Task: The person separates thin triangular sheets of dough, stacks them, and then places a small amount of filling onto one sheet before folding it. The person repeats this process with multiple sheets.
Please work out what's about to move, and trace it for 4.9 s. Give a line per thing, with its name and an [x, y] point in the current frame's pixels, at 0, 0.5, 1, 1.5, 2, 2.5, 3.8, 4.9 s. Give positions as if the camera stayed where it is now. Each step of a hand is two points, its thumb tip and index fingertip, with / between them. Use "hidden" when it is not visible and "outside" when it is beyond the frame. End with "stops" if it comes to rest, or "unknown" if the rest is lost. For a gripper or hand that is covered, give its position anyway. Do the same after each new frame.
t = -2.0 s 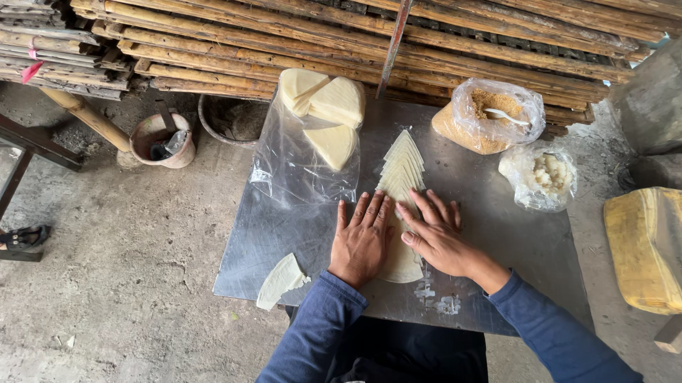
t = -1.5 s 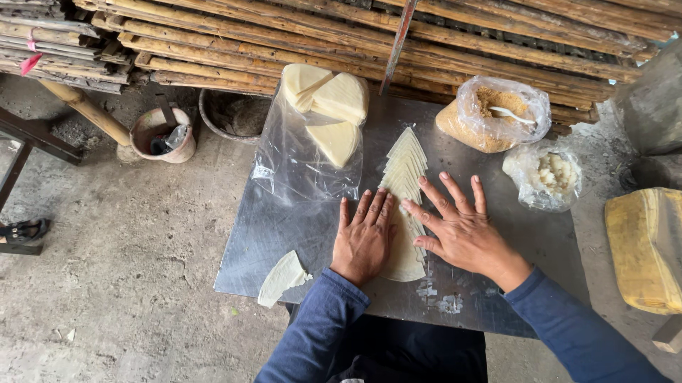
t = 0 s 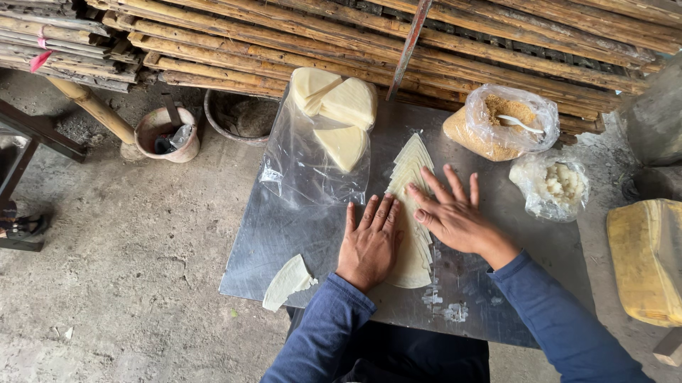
left hand: [399, 231]/[395, 200] [400, 233]/[393, 200] [401, 230]/[393, 200] [396, 201]/[398, 178] stops
right hand: [418, 215]/[411, 187] [410, 224]/[400, 195] [417, 201]/[406, 177] [417, 197]/[408, 174] [416, 190]/[403, 173] [438, 190]/[419, 187] [456, 146]/[415, 168] [439, 167]/[419, 162]

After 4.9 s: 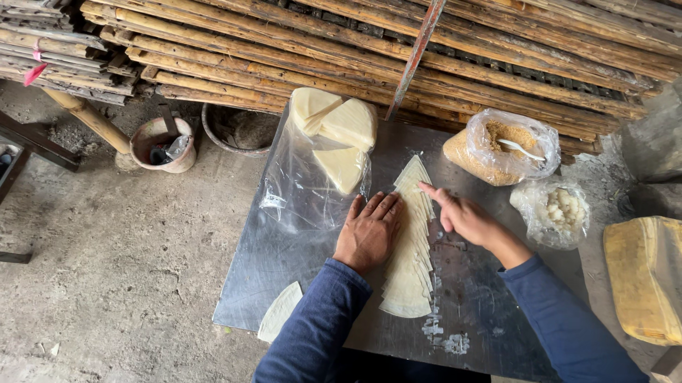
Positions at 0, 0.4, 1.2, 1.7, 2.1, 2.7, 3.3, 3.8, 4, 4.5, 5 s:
right hand: [438, 190]/[418, 182] [424, 215]/[416, 188] [423, 196]/[417, 174] [423, 190]/[415, 169] [423, 198]/[421, 172] [423, 193]/[413, 173] [422, 176]/[423, 158] [440, 149]/[412, 163] [432, 160]/[424, 163] [414, 186]/[413, 163] [417, 179]/[423, 156]

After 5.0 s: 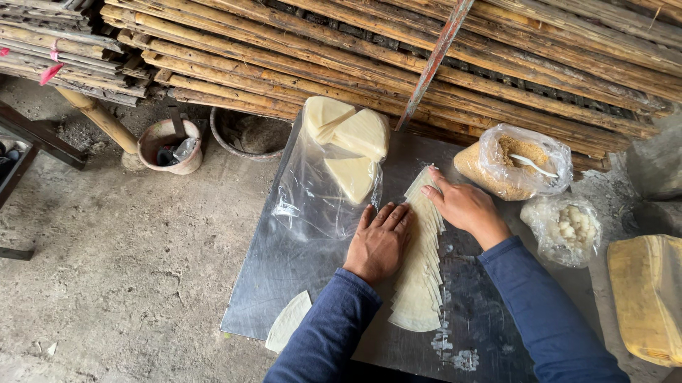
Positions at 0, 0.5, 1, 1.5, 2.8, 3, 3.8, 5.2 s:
left hand: [409, 234]/[409, 210] [407, 233]/[408, 209] [408, 235]/[410, 210] [409, 233]/[410, 209] [408, 233]/[409, 210] [408, 233]/[409, 209] [406, 234]/[408, 209] [385, 325]/[390, 302]
right hand: [426, 190]/[433, 167] [429, 199]/[432, 181] [448, 187]/[442, 171] [457, 187]/[439, 181] [457, 186]/[437, 162] [451, 177]/[433, 160] [461, 194]/[444, 190] [407, 354]/[407, 319]

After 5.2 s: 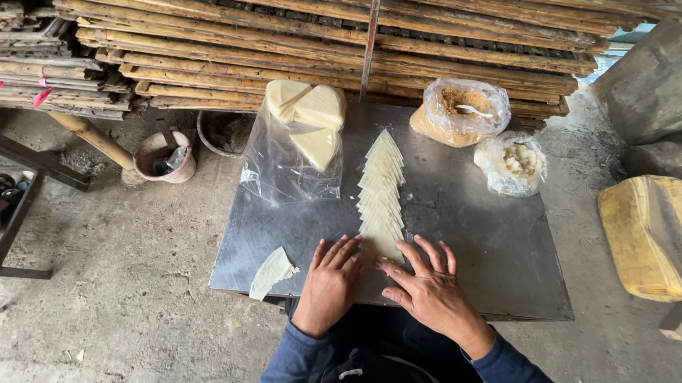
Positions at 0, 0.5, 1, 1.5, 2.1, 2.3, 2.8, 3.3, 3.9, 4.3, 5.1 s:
thin triangular dough sheet: [380, 248] [380, 248] [380, 248] [380, 248] [380, 248] [380, 248] [378, 247] [407, 227] [411, 242] [402, 261] [401, 267]
left hand: [361, 269]/[364, 249] [361, 271]/[364, 254] [363, 272]/[363, 253] [363, 274]/[364, 255] [366, 274]/[365, 253] [364, 272]/[357, 255] [366, 261]/[359, 252] [372, 260]/[366, 246] [376, 270]/[374, 256] stops
right hand: [385, 292]/[382, 263] [435, 258]/[394, 252] [422, 277]/[387, 262] [418, 270]/[388, 254] [428, 288]/[414, 264] [406, 292]/[422, 248] [374, 265]/[369, 231] [420, 221]/[431, 192] [409, 261]/[402, 235] [397, 293]/[387, 266] [504, 146]/[519, 124]

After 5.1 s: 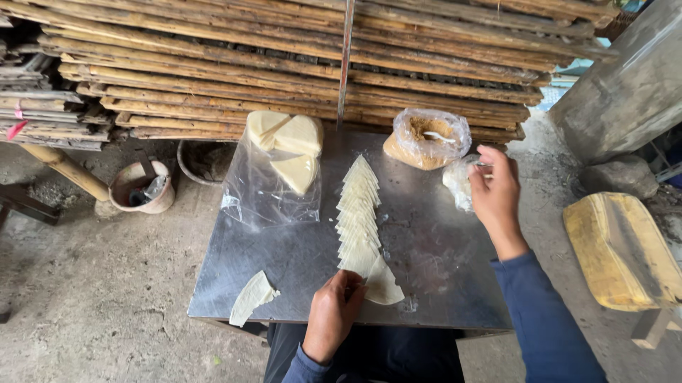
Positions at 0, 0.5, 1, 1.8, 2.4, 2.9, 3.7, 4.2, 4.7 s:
white plastic spoon: [439, 137] [441, 133] [445, 136] [438, 183] [395, 285] [389, 290] [432, 139] stops
thin triangular dough sheet: [383, 285] [383, 288] [383, 289] [380, 287] [380, 285] [379, 285] [380, 285] [379, 289] [367, 283]
left hand: [363, 288]/[357, 280] [366, 296]/[359, 285] [365, 297]/[361, 287] [362, 294]/[356, 284] [358, 291]/[354, 281] [359, 291]/[354, 282] [359, 285]/[355, 280] [357, 286]/[353, 283] [424, 235]/[436, 233]
right hand: [470, 168]/[482, 147] [455, 140]/[450, 131] [462, 137]/[458, 134] [465, 195]/[462, 192] [427, 292]/[422, 287] [421, 302]/[416, 299] [436, 150]/[443, 122] [493, 174]/[441, 162] [594, 226]/[524, 204]

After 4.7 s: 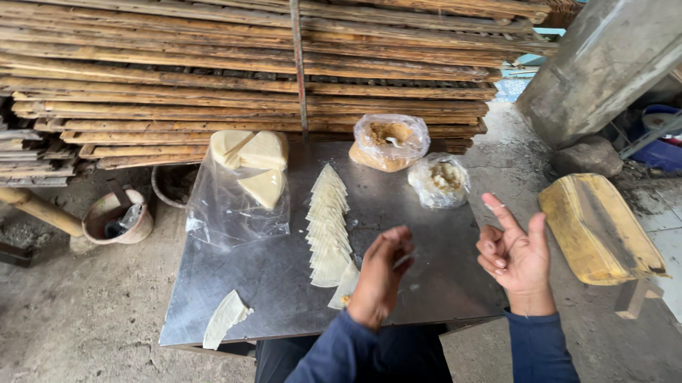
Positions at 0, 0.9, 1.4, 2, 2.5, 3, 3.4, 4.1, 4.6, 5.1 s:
left hand: [392, 237]/[405, 235] [406, 200]/[437, 198] [400, 198]/[450, 201] [399, 199]/[445, 201] [398, 201]/[446, 204] [396, 203]/[442, 202] [398, 202]/[442, 202] stops
right hand: [549, 213]/[485, 197] [522, 200]/[474, 187] [503, 189]/[451, 179] [495, 192]/[448, 185] [496, 201]/[453, 191] [503, 213]/[459, 201] [498, 194]/[461, 190] [472, 218]/[474, 179] [458, 231]/[466, 198] [468, 256]/[459, 221]

